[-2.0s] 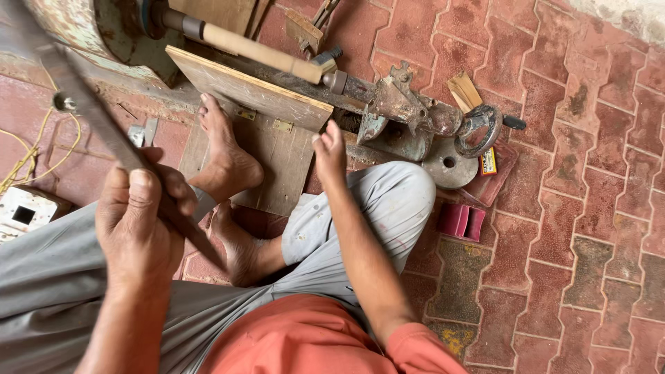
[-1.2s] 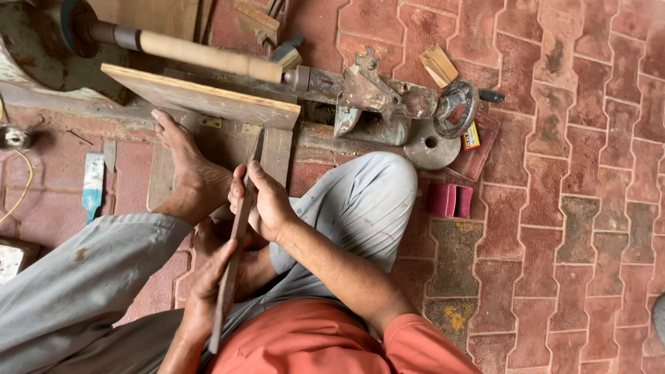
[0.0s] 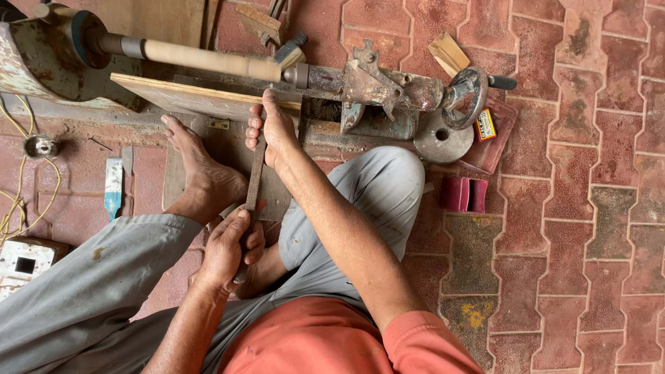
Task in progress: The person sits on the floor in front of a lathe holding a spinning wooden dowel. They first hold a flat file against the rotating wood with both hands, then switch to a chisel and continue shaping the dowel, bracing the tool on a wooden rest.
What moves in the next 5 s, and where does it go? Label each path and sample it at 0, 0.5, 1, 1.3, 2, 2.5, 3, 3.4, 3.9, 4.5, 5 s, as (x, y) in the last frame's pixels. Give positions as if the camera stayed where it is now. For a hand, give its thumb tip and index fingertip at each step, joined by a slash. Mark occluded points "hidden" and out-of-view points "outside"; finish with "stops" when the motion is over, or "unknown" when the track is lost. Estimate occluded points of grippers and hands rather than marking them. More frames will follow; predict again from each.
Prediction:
long flat metal file-like chisel: (256, 177) (261, 175) (259, 171) (249, 172) (253, 173) (240, 169) (252, 169) (267, 171) (247, 170) (267, 172) (259, 171)
left hand: (243, 212)/(265, 206) (255, 206)/(275, 200) (250, 201)/(271, 198) (233, 199)/(253, 198) (243, 198)/(263, 195) (225, 193)/(246, 193) (238, 200)/(258, 197) (261, 200)/(278, 195) (234, 195)/(253, 192) (262, 203)/(278, 196) (252, 197)/(270, 195)

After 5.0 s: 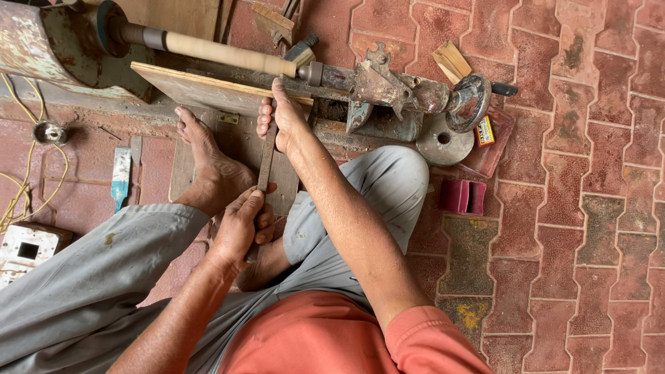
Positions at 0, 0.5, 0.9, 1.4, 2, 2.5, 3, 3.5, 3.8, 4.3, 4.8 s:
long flat metal file-like chisel: (265, 167) (244, 161) (245, 159) (279, 166) (242, 159) (247, 160) (258, 161) (258, 160) (258, 160) (261, 157) (267, 162)
left hand: (258, 191)/(275, 190) (228, 178)/(250, 184) (228, 178)/(250, 183) (274, 192)/(289, 188) (226, 179)/(247, 187) (225, 195)/(245, 194) (241, 197)/(259, 194) (241, 196)/(259, 191) (240, 198)/(257, 193) (244, 196)/(261, 191) (255, 197)/(270, 199)
right hand: (280, 78)/(268, 103) (286, 77)/(271, 103) (287, 73)/(271, 101) (281, 76)/(270, 105) (284, 79)/(268, 102) (432, 97)/(433, 97) (482, 117)/(467, 108) (483, 66)/(474, 91) (408, 92)/(422, 67) (357, 121)/(372, 86) (324, 90)/(331, 51)

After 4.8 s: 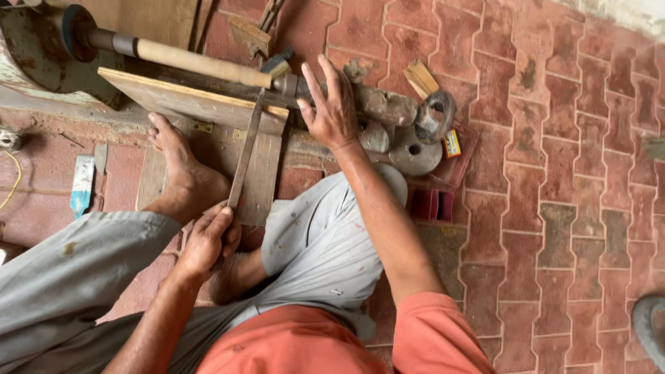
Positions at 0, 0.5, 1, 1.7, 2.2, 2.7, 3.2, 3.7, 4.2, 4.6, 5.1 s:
long flat metal file-like chisel: (241, 171) (248, 175) (251, 180) (227, 177) (254, 178) (241, 178) (222, 165) (243, 176) (228, 176) (227, 173) (254, 173)
left hand: (228, 207)/(244, 209) (238, 206)/(254, 201) (242, 205)/(259, 200) (210, 194)/(231, 197) (249, 204)/(266, 201) (228, 201)/(248, 199) (199, 180)/(219, 193) (236, 205)/(253, 201) (213, 198)/(232, 199) (210, 197)/(230, 197) (252, 202)/(268, 196)
right hand: (299, 102)/(306, 64) (257, 114)/(239, 117) (261, 94)/(250, 111) (264, 96)/(252, 112) (260, 96)/(253, 115) (266, 98)/(257, 116) (275, 95)/(259, 112) (251, 94)/(244, 114) (254, 94)/(245, 112) (254, 94)/(244, 111) (248, 91)/(245, 113)

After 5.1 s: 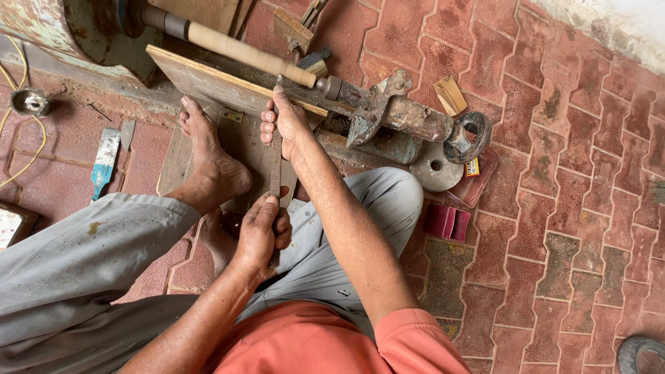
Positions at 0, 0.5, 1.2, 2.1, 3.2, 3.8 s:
long flat metal file-like chisel: (275, 168) (263, 169) (236, 160) (263, 168) (281, 175) (262, 170)
left hand: (272, 197)/(287, 193) (258, 194)/(273, 193) (218, 178)/(238, 186) (251, 192)/(268, 192) (276, 198)/(290, 198) (247, 194)/(263, 196)
right hand: (279, 85)/(272, 106) (279, 86)/(270, 107) (286, 88)/(272, 104) (290, 91)/(280, 109) (301, 92)/(289, 112) (293, 92)/(279, 111)

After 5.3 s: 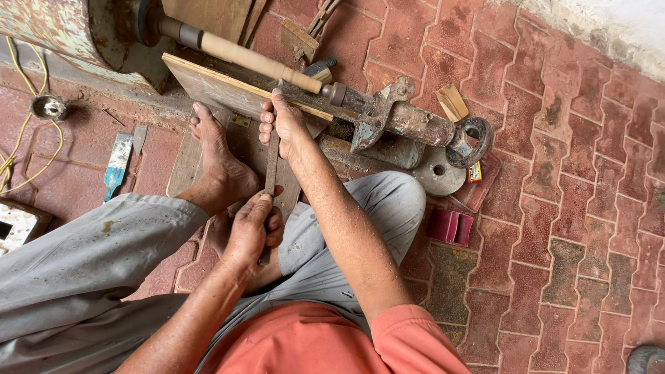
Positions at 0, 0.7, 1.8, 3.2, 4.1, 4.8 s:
long flat metal file-like chisel: (271, 171) (236, 163) (262, 167) (236, 163) (249, 166) (231, 162)
left hand: (267, 195)/(282, 193) (224, 180)/(227, 195) (254, 193)/(270, 190) (225, 183)/(232, 197) (239, 189)/(257, 189) (216, 180)/(235, 188)
right hand: (278, 89)/(268, 108) (271, 86)/(257, 102) (275, 87)/(264, 106) (262, 83)/(248, 101) (262, 83)/(251, 103) (268, 83)/(255, 101)

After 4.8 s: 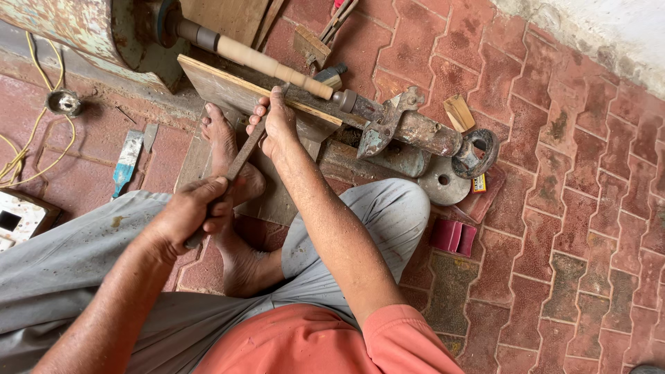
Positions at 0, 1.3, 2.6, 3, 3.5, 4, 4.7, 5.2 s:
long flat metal file-like chisel: (238, 163) (228, 157) (216, 151) (234, 161) (237, 160) (216, 154) (249, 160) (222, 157)
left hand: (223, 180)/(241, 190) (212, 176)/(230, 182) (198, 169)/(219, 175) (224, 178)/(240, 184) (228, 179)/(247, 184) (199, 171)/(220, 176) (244, 183)/(260, 184) (214, 176)/(235, 181)
right hand: (278, 87)/(264, 104) (267, 80)/(252, 97) (255, 74)/(239, 91) (254, 77)/(241, 96) (256, 76)/(244, 95) (253, 73)/(238, 91) (252, 72)/(244, 95) (239, 69)/(227, 91)

